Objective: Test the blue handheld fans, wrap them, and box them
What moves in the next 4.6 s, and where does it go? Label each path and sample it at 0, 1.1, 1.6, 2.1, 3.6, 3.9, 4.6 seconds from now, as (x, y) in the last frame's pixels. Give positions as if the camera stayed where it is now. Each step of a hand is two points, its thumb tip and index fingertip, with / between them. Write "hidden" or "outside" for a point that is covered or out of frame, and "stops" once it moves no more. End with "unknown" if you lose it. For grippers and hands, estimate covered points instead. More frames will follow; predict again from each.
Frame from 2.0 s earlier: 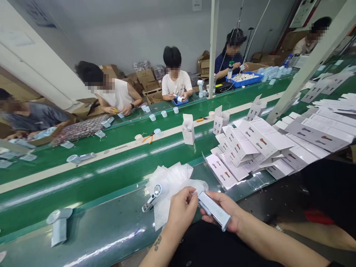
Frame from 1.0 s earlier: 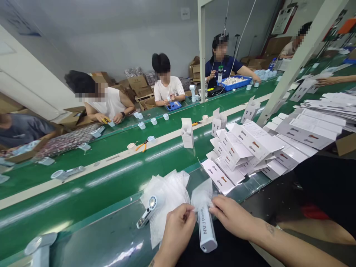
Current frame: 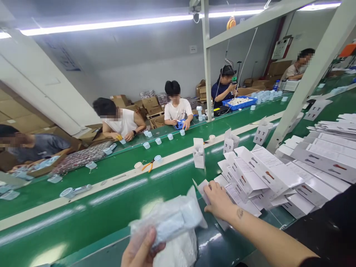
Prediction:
light blue handheld fan: (170, 221) (199, 231) (204, 232) (193, 232) (206, 240) (211, 242) (215, 233)
bubble wrap bag: (168, 220) (199, 231) (204, 231) (193, 231) (206, 240) (211, 242) (215, 233)
white fan box: (211, 199) (212, 234) (216, 236) (214, 226) (203, 233) (209, 233) (213, 226)
left hand: (154, 226)/(151, 221) (182, 262)/(195, 251) (186, 235)/(193, 241) (186, 244)/(185, 249) (210, 260)/(209, 252) (211, 253)/(209, 247) (217, 241)/(213, 240)
right hand: (205, 212)/(204, 196) (208, 252)/(203, 221) (224, 241)/(215, 233) (220, 241)/(201, 216) outside/(204, 237) outside/(206, 240) (222, 252)/(215, 239)

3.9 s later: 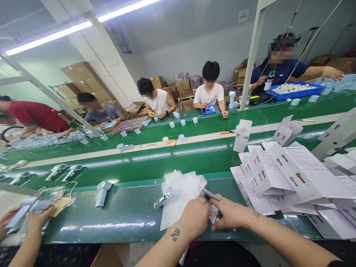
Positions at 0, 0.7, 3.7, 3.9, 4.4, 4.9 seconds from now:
light blue handheld fan: (211, 211) (217, 205) hidden hidden hidden hidden
bubble wrap bag: (211, 211) (217, 205) hidden hidden hidden hidden
light blue handheld fan: (102, 193) (102, 193) (160, 194) (190, 193) (212, 200) (209, 196)
left hand: (209, 217)/(208, 213) (217, 211)/(213, 210) unknown
right hand: (214, 232)/(207, 208) (219, 220)/(215, 210) (175, 187)/(166, 188) (202, 188)/(191, 190) (220, 192)/(209, 201) (211, 191)/(205, 198)

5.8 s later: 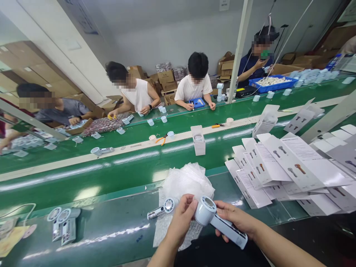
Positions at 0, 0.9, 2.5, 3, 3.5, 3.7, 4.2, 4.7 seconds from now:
light blue handheld fan: (218, 222) (229, 229) (234, 209) (209, 185) (182, 159) (200, 185) (222, 191) (213, 185)
bubble wrap bag: (188, 208) (201, 204) (234, 209) (208, 186) (179, 161) (200, 185) (222, 191) (213, 185)
white fan box: hidden hidden hidden (291, 146) (233, 177) (213, 188) (220, 192) (211, 181)
left hand: (197, 200)/(196, 200) (204, 199)/(202, 200) (216, 200)/(217, 208) unknown
right hand: (215, 211)/(207, 207) (223, 221)/(216, 211) (250, 210)/(256, 222) (270, 148)/(272, 134) (231, 189)/(222, 158) (212, 201)/(208, 174) (217, 202)/(215, 178) (217, 196)/(218, 179)

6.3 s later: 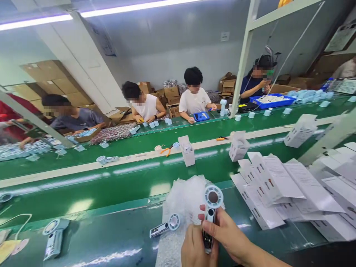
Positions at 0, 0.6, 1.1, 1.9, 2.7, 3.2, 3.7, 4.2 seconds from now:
light blue handheld fan: (211, 215) (264, 214) (241, 235) (263, 249) (263, 234) (261, 218) (244, 211) (228, 203)
bubble wrap bag: hidden (199, 202) (206, 225) (227, 223) (244, 222) (248, 218) (235, 210) (221, 202)
white fan box: hidden hidden hidden hidden (277, 175) (277, 175) (269, 167) (235, 212)
left hand: (217, 240)/(211, 233) (202, 211)/(203, 210) (212, 223)/(214, 229) (227, 238)/(230, 238) (235, 236)/(232, 245) (256, 250)/(236, 217) unknown
right hand: (206, 221)/(201, 206) (252, 211)/(248, 211) (238, 242)/(219, 226) (245, 229)/(241, 230) (264, 233)/(257, 230) (249, 223)/(246, 225) (262, 168)/(261, 159) (228, 221)/(229, 196)

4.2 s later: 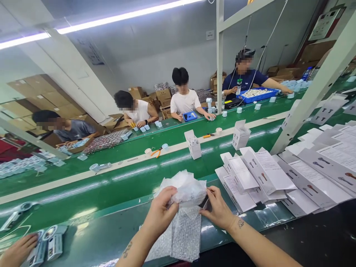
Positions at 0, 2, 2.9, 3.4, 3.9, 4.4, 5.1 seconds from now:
light blue handheld fan: (184, 193) (151, 164) hidden hidden hidden hidden hidden
bubble wrap bag: (185, 193) (151, 164) hidden hidden hidden hidden hidden
white fan box: (207, 202) (146, 166) hidden hidden hidden hidden hidden
light blue handheld fan: (55, 241) (25, 261) (110, 226) (180, 221) (215, 202) (201, 216) (230, 200)
bubble wrap bag: hidden hidden hidden hidden (188, 215) (183, 232) (192, 201)
left hand: (178, 201)/(182, 198) (43, 266)/outside unknown
right hand: (203, 210)/(202, 188) (145, 171)/(156, 159) (121, 225)/(128, 220) (180, 230)/(176, 220) (211, 203)/(210, 196) (207, 223)/(194, 211) (235, 201)/(214, 199)

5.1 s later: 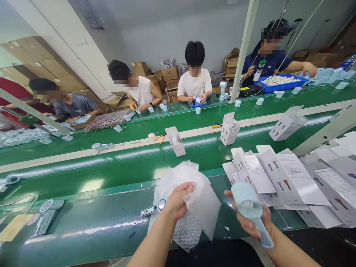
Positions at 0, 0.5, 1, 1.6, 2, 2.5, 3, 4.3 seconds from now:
light blue handheld fan: (252, 212) (230, 210) (229, 210) (228, 211) (225, 232) (232, 242) (233, 230) (220, 222)
bubble wrap bag: (200, 200) (196, 169) (205, 172) hidden hidden hidden hidden hidden
bubble wrap bag: hidden hidden hidden (195, 209) (196, 211) (208, 205) (208, 196) (220, 222)
left hand: (195, 184)/(195, 188) (208, 170)/(211, 166) (210, 179)/(215, 182) (201, 229)/(205, 226) (205, 215)/(208, 215) (206, 214)/(208, 214) (205, 224)/(211, 223) (213, 222)/(213, 215)
right hand: (254, 210)/(225, 200) (229, 202)/(224, 205) unknown

